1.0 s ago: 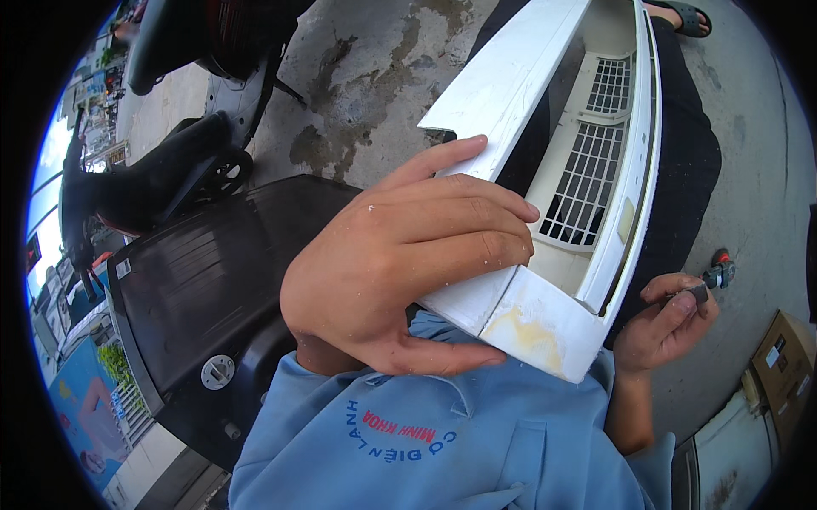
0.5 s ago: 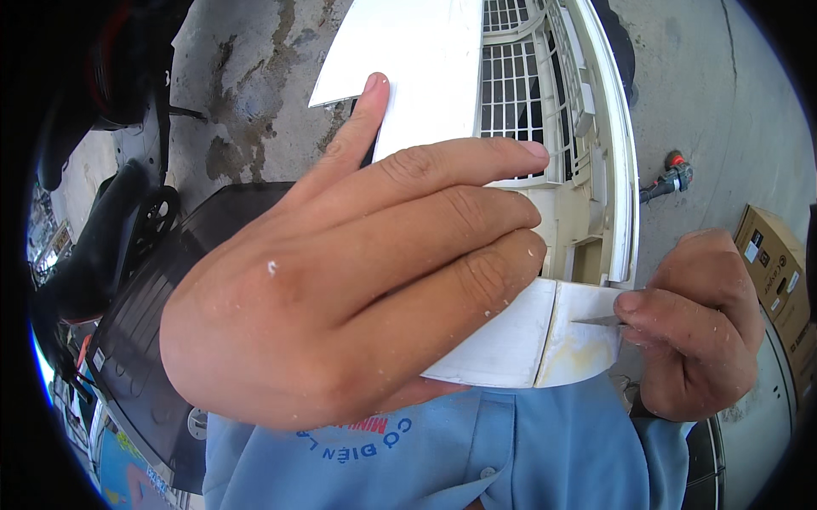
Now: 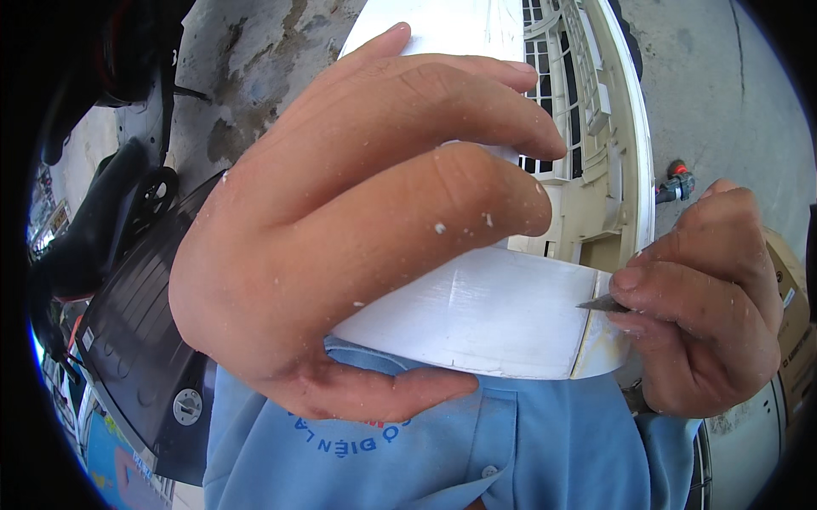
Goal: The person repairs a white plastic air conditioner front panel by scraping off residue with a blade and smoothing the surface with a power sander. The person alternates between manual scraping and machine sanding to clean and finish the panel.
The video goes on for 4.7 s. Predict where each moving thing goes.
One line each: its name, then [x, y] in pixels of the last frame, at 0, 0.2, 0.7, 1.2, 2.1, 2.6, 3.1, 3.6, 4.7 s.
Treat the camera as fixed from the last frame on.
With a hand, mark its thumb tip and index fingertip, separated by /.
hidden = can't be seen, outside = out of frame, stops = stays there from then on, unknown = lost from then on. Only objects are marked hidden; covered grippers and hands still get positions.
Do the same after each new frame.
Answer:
white plastic air conditioner panel: [530, 159] [515, 155] [570, 164] [577, 172] [547, 161] [547, 160] [480, 145] [547, 74] [547, 74]
small metal scraper blade: [603, 303] [601, 269] [593, 294] [585, 369] [589, 337] [598, 309] [688, 249] [675, 292] [745, 231]
left hand: [465, 355]/[502, 208] [451, 353]/[506, 214] [420, 337]/[497, 209] [423, 340]/[508, 221] [384, 274]/[461, 209] [426, 332]/[517, 227] [389, 342]/[453, 218] [404, 447]/[514, 162] unknown
right hand: [627, 312]/[632, 279] [625, 296]/[633, 272] [602, 307]/[617, 295] [607, 349]/[611, 365] [601, 342]/[609, 355] [601, 336]/[610, 341] [669, 263]/[677, 246] [673, 297]/[683, 277] [740, 233]/[748, 221]

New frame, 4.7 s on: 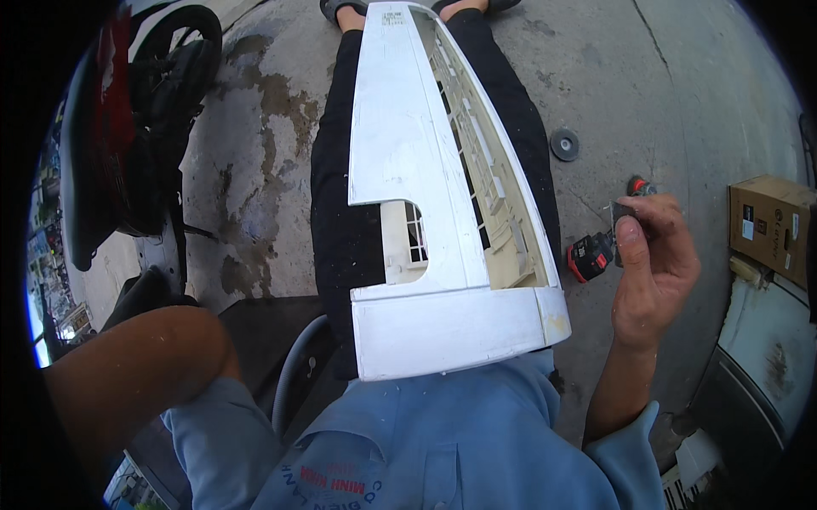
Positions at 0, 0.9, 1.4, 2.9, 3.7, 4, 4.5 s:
small metal scraper blade: [623, 217] [438, 107] [413, 72] [422, 148] [417, 130] [423, 106] [415, 99]
left hand: [371, 250]/[359, 131] [279, 134]/[295, 130] [383, 69]/[367, 82] [402, 142]/[376, 131] [395, 112]/[374, 110] [416, 85]/[379, 107] [403, 79]/[369, 102]
right hand: [619, 223]/[622, 205] [445, 111]/[449, 99] [438, 62]/[440, 79] [432, 127]/[453, 162] [433, 119]/[447, 141] [433, 96]/[444, 113] [422, 90]/[437, 104]

